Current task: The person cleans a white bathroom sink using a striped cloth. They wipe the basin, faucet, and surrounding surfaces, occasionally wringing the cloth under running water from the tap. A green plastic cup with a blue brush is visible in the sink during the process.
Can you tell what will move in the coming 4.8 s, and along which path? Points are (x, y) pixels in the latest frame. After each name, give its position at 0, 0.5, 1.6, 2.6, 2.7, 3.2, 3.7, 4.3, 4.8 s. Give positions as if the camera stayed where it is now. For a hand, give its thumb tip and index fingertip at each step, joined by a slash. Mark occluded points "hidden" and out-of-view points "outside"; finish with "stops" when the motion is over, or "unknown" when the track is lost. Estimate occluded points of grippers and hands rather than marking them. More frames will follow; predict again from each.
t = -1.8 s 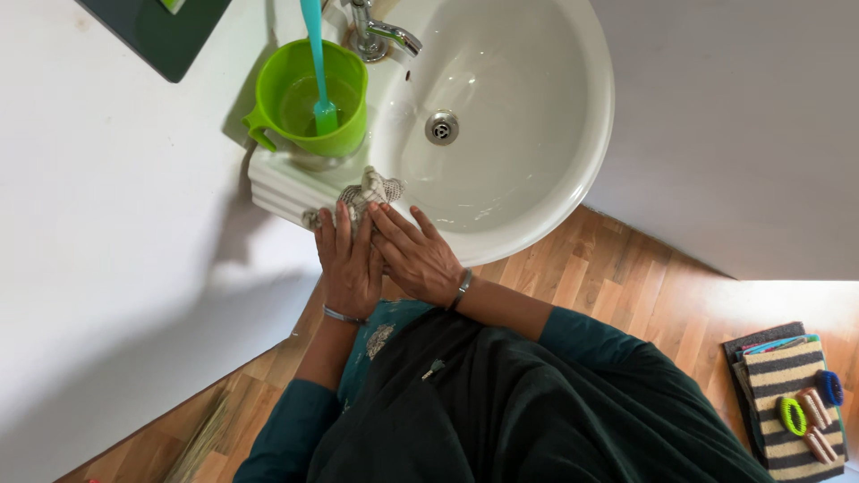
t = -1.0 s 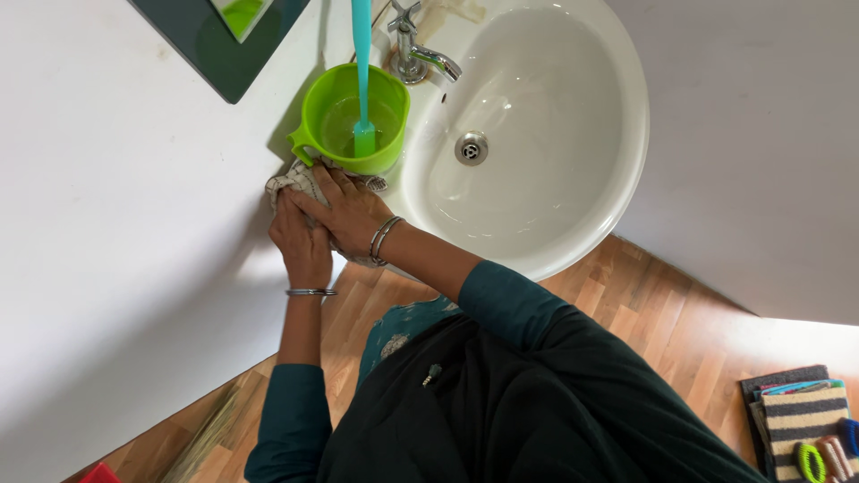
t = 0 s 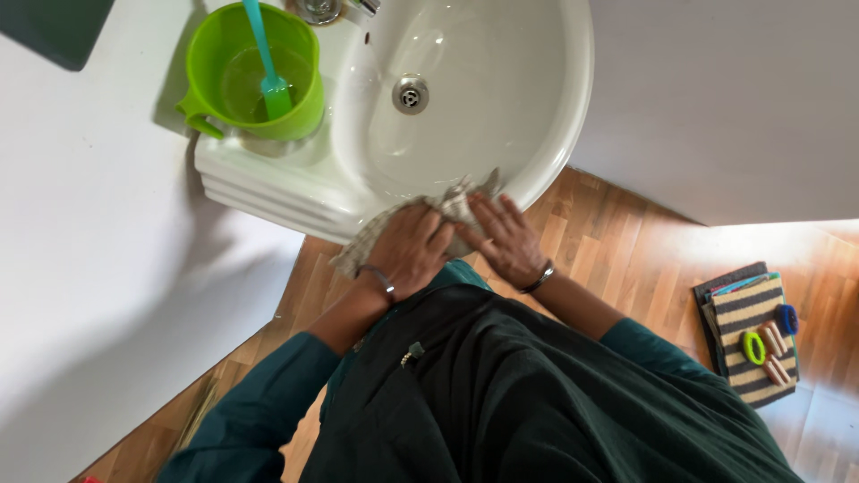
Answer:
beige striped cloth: (429, 217) (461, 205) (427, 2) (496, 116) (479, 148) (485, 136) (457, 22) (426, 131) (516, 155)
left hand: (445, 253)/(448, 222) (465, 227)/(448, 220) (418, 0)/outside (496, 173)/(510, 157) (467, 198)/(489, 186) (490, 193)/(506, 178) (466, 64)/(458, 32) (439, 162)/(419, 136) (527, 195)/(514, 163)
right hand: (476, 239)/(459, 219) (474, 247)/(475, 193) (417, 32)/outside (515, 137)/(526, 114) (497, 169)/(503, 152) (520, 144)/(521, 126) (471, 56)/outside (434, 162)/(418, 128) (536, 149)/(534, 132)

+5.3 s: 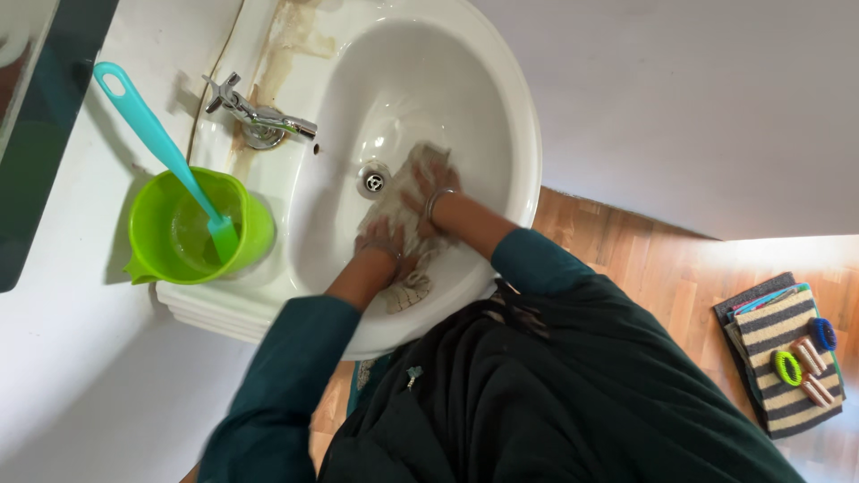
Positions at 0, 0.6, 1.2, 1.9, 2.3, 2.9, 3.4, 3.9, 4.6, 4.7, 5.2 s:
beige striped cloth: (400, 215) (503, 232) (522, 121) outside (355, 0) outside outside outside (448, 35) (461, 53) (488, 174)
left hand: (420, 256)/(401, 224) (495, 297)/(497, 227) (548, 139)/(547, 70) outside outside (295, 45)/(257, 12) (316, 61)/(292, 58) outside (464, 49)/(475, 2) (477, 75)/(495, 26) (501, 198)/(531, 166)
right hand: (428, 237)/(404, 195) (501, 280)/(510, 228) (538, 92)/(533, 67) outside outside (261, 35)/outside (301, 42)/(263, 10) outside (475, 29)/outside (490, 46)/(506, 36) (514, 187)/(513, 168)

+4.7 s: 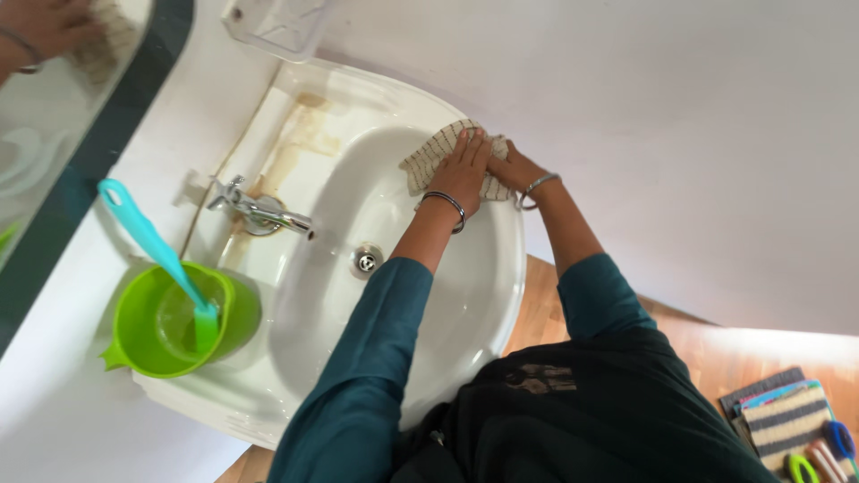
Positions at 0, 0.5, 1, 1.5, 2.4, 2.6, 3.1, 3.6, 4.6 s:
beige striped cloth: (454, 161) (475, 276) (408, 373) (301, 413) (167, 458) (265, 476) (295, 415) (405, 449) (405, 252)
left hand: (467, 184)/(486, 141) (485, 307)/(516, 279) (405, 444)/(436, 422) outside (187, 481)/(199, 469) outside/(233, 479) (276, 411)/(276, 392) (392, 453)/(402, 422) (402, 293)/(408, 262)
right hand: (481, 157)/(499, 144) (502, 287)/(503, 266) (427, 405)/(428, 383) outside/(327, 474) outside/(236, 479) outside/(292, 459) (296, 458)/(317, 423) (407, 468)/(418, 423) (423, 288)/(417, 245)

